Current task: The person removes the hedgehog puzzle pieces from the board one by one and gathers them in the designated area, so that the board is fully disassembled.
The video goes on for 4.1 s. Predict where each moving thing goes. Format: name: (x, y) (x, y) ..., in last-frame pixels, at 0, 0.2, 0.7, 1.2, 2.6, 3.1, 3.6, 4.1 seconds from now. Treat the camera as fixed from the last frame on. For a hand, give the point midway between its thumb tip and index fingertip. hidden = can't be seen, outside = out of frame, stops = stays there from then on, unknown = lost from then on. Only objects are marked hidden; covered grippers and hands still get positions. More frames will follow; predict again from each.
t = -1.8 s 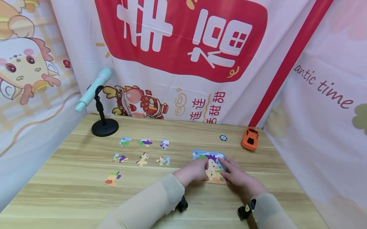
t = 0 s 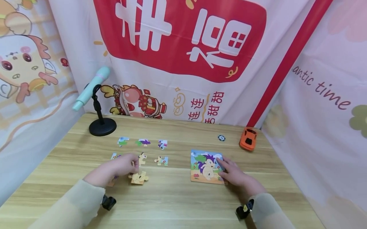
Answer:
left hand: (136, 170) (132, 171) (135, 167) (174, 157) (215, 174) stops

